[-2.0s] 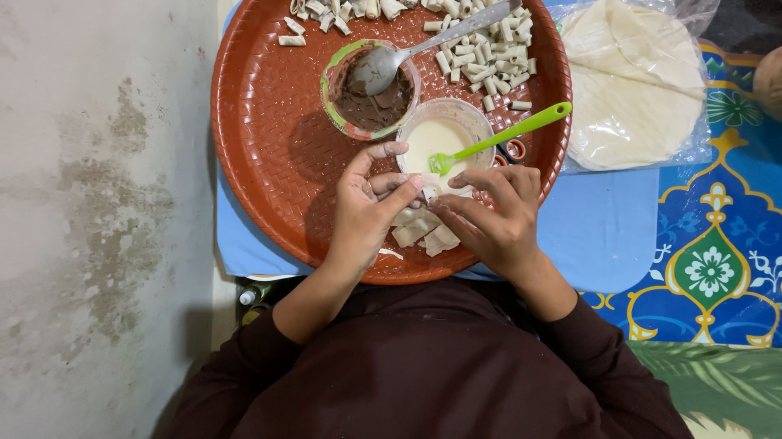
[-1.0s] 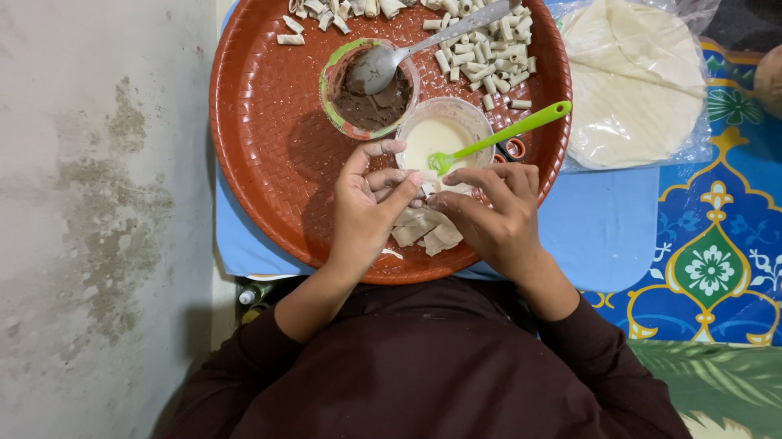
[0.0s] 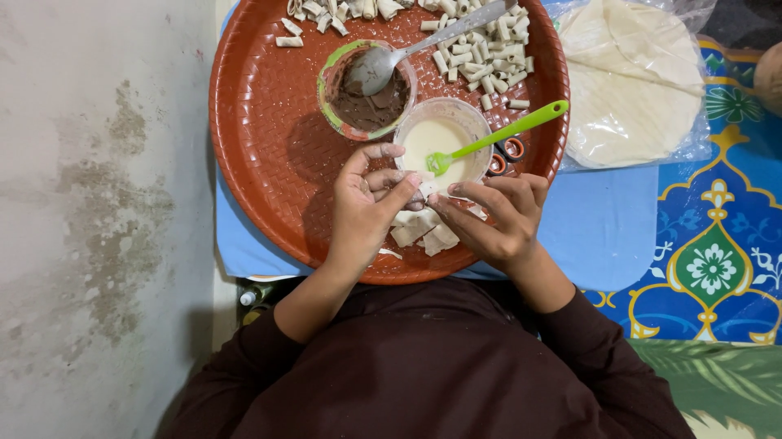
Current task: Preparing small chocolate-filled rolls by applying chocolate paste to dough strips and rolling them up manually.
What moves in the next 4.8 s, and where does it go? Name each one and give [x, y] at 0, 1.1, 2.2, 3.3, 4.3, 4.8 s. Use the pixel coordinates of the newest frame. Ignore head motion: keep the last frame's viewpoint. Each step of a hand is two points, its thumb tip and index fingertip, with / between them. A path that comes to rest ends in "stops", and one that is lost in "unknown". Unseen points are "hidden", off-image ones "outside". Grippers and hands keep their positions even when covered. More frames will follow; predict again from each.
left hand: [414, 180]/[399, 152] [426, 188]/[404, 156] [421, 186]/[404, 155] [416, 182]/[412, 155] stops
right hand: [437, 190]/[444, 206] [444, 189]/[442, 195] [447, 181]/[441, 188] [443, 182]/[443, 189] [442, 183]/[440, 185] [443, 181]/[439, 182]

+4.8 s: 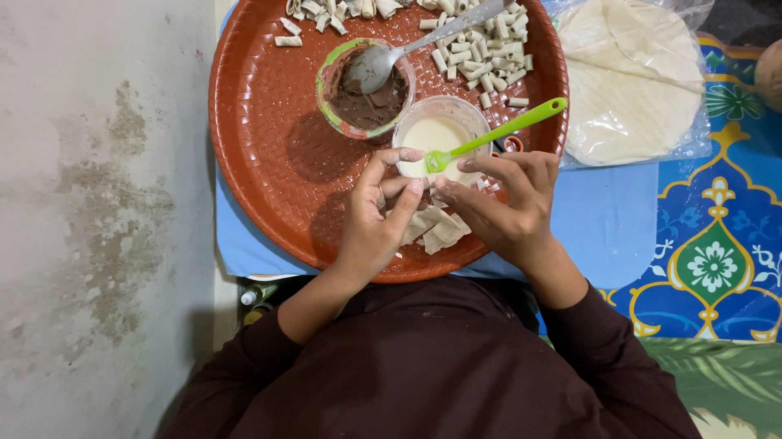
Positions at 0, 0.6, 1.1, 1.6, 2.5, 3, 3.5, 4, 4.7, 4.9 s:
small chocolate-filled dough roll: [430, 182] [429, 178] [432, 178] [432, 179] [431, 176] [431, 165] [432, 166] [434, 177] [440, 189] [438, 188]
left hand: [419, 185]/[418, 154] [415, 181]/[415, 152] [417, 185]/[417, 154] [419, 182]/[418, 152] [416, 183]/[416, 152] [418, 171]/[414, 140] [418, 180]/[413, 140] [404, 186]/[407, 136] [444, 198]/[446, 182] [446, 198]/[447, 186]
right hand: [443, 181]/[439, 181] [445, 182]/[444, 182] [445, 175]/[441, 177] [443, 180]/[446, 179] [445, 176]/[448, 176] [442, 162]/[444, 165] [444, 152]/[444, 157] [441, 169]/[432, 166] [436, 200]/[436, 190] [444, 194]/[446, 174]

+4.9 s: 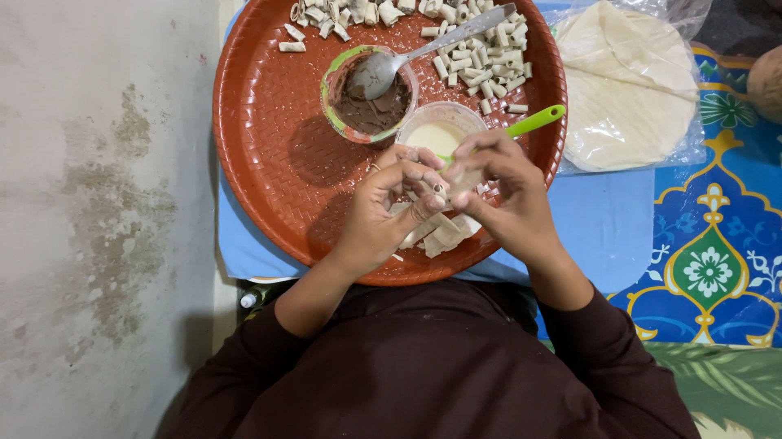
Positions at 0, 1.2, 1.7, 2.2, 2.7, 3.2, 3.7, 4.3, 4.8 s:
small chocolate-filled dough roll: [440, 190] [441, 183] [441, 185] [440, 185] [440, 182] [412, 165] [415, 168] [411, 167] [407, 160]
left hand: [448, 200]/[448, 188] [444, 190]/[446, 181] [444, 191]/[444, 180] [442, 192]/[444, 184] [444, 192]/[442, 181] [417, 177]/[415, 159] [422, 180]/[416, 164] [417, 176]/[414, 162] [409, 167]/[414, 159]
right hand: [446, 196]/[447, 177] [472, 167]/[439, 171] [487, 165]/[456, 169] [477, 165]/[440, 177] [482, 164]/[451, 168] [463, 136]/[404, 100] [456, 123]/[406, 102] [461, 126]/[413, 106] [425, 171]/[440, 133]

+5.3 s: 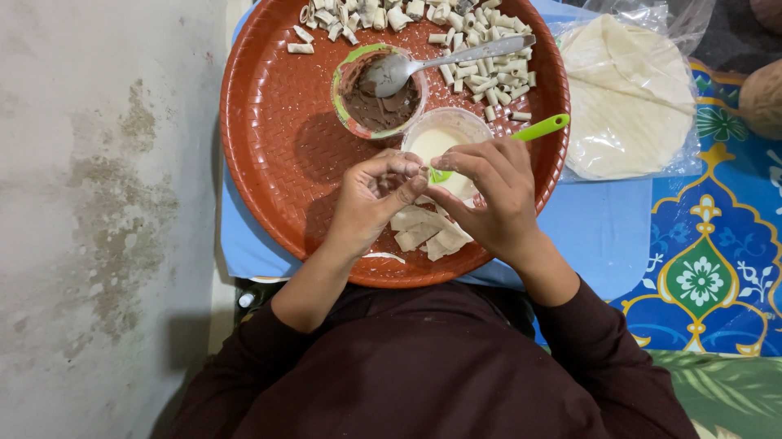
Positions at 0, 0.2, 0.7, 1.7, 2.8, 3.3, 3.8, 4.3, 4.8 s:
small chocolate-filled dough roll: [423, 172] [426, 175] [427, 173] [435, 187] hidden hidden hidden hidden hidden
left hand: [427, 181]/[425, 175] [430, 182]/[422, 177] [426, 178]/[424, 173] [434, 192]/[424, 182] [351, 135]/[325, 68] [435, 180]/[421, 169] [432, 167]/[450, 162] [446, 187]/[446, 180] [442, 185]/[436, 185]
right hand: [426, 180]/[436, 157] [431, 178]/[443, 166] [435, 181]/[454, 159] [441, 193]/[453, 143] [559, 37]/outside [590, 4]/outside [670, 25]/[676, 34] [663, 36]/[666, 46] [658, 94]/[646, 106]

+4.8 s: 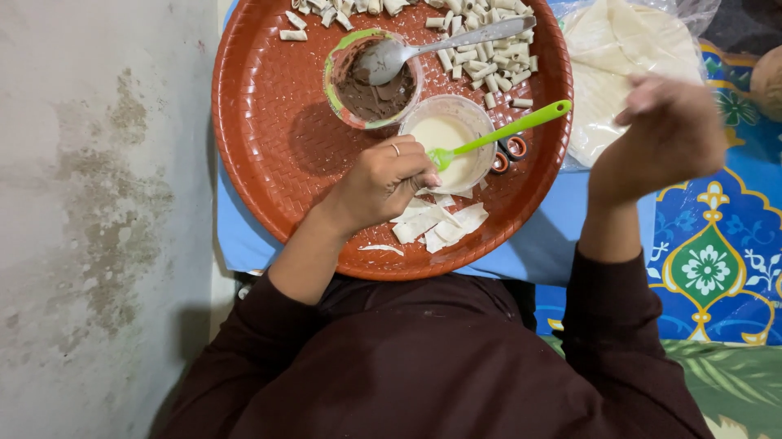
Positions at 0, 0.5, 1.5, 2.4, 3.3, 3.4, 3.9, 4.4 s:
flat white dough strip: hidden hidden [441, 209] [458, 212] [467, 207] stops
left hand: [439, 180]/[433, 181] [440, 172]/[428, 179] [437, 167]/[422, 187] [447, 228]/[450, 197] [450, 208]/[460, 186] [450, 210]/[458, 184] [444, 207]/[446, 217] [445, 209]/[451, 216]
right hand: [661, 85]/[648, 97] [469, 199]/[468, 201] [446, 220]/[448, 206] [467, 212]/[476, 207] [494, 198]/[496, 194] [498, 194]/[500, 189] [492, 200]/[496, 194] [486, 205]/[491, 195]

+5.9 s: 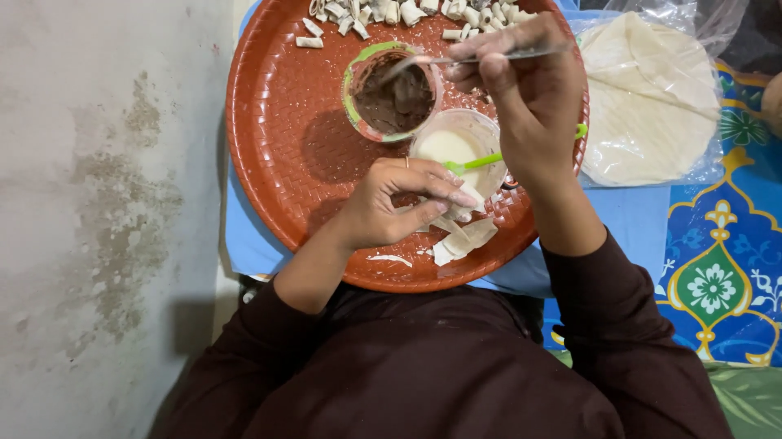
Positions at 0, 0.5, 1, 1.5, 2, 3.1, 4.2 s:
flat white dough strip: [466, 201] [462, 190] [461, 184] [462, 176] [465, 172] [471, 173] [471, 184]
metal spoon: [459, 60] [450, 57] [480, 60] [558, 143] [545, 176] [546, 181] [453, 72]
left hand: [442, 213]/[466, 202] [439, 200]/[464, 191] [441, 193]/[464, 177] [442, 189]/[462, 142] [446, 190]/[463, 140] [449, 193]/[465, 143] [439, 198]/[471, 161]
right hand: [490, 62]/[495, 52] [449, 58]/[470, 57] [542, 1]/outside [651, 126]/[639, 134] [620, 164]/[613, 153] [620, 170]/[611, 160] [494, 65]/[503, 60]

